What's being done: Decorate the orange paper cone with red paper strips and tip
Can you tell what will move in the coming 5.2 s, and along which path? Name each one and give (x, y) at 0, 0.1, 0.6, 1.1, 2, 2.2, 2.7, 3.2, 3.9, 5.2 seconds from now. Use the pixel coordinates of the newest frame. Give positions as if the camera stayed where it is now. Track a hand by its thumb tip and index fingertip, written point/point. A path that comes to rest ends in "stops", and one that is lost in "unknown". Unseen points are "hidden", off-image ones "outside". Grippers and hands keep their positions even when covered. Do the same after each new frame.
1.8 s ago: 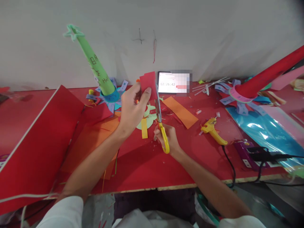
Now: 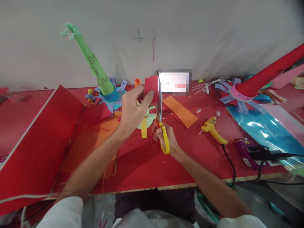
red paper strip: (152, 88) (151, 89) (151, 89) (152, 90) (149, 80) (148, 80) (146, 87) (148, 91) (148, 92) (146, 90)
left hand: (153, 91)/(147, 103) (154, 92)/(148, 104) (155, 92)/(143, 104) (153, 94)/(145, 105) (150, 86)/(146, 90) (148, 82)/(145, 90) (148, 81)/(141, 92) (149, 86)/(143, 94) (151, 87)/(142, 95) (145, 84)/(140, 93)

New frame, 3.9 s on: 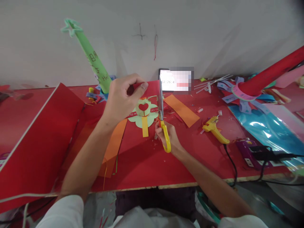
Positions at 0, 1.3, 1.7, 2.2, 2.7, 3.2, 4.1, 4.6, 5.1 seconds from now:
left hand: (153, 84)/(143, 92) (146, 82)/(141, 91) stops

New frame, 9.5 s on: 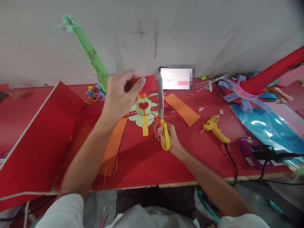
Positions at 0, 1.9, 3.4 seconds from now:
red paper strip: (148, 85) (153, 88) (144, 87)
left hand: (149, 79)/(141, 89) (158, 89)/(150, 97) (155, 88)/(143, 82)

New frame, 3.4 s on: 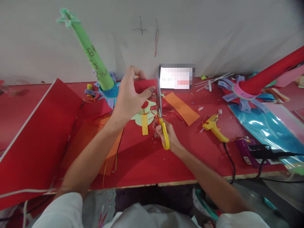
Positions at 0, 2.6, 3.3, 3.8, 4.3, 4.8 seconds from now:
red paper strip: (145, 85) hidden (143, 85) (145, 83) (147, 82) (149, 80)

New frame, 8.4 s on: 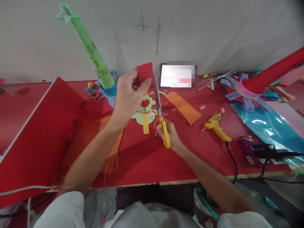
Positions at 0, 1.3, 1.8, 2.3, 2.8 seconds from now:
left hand: (154, 78)/(147, 82) (155, 77)/(147, 84) (155, 77)/(146, 85) (154, 78)/(146, 83) (157, 81)/(149, 88)
right hand: (157, 125)/(157, 129) (152, 125)/(158, 132) (151, 126)/(159, 133) (155, 125)/(157, 132) (156, 124)/(157, 132)

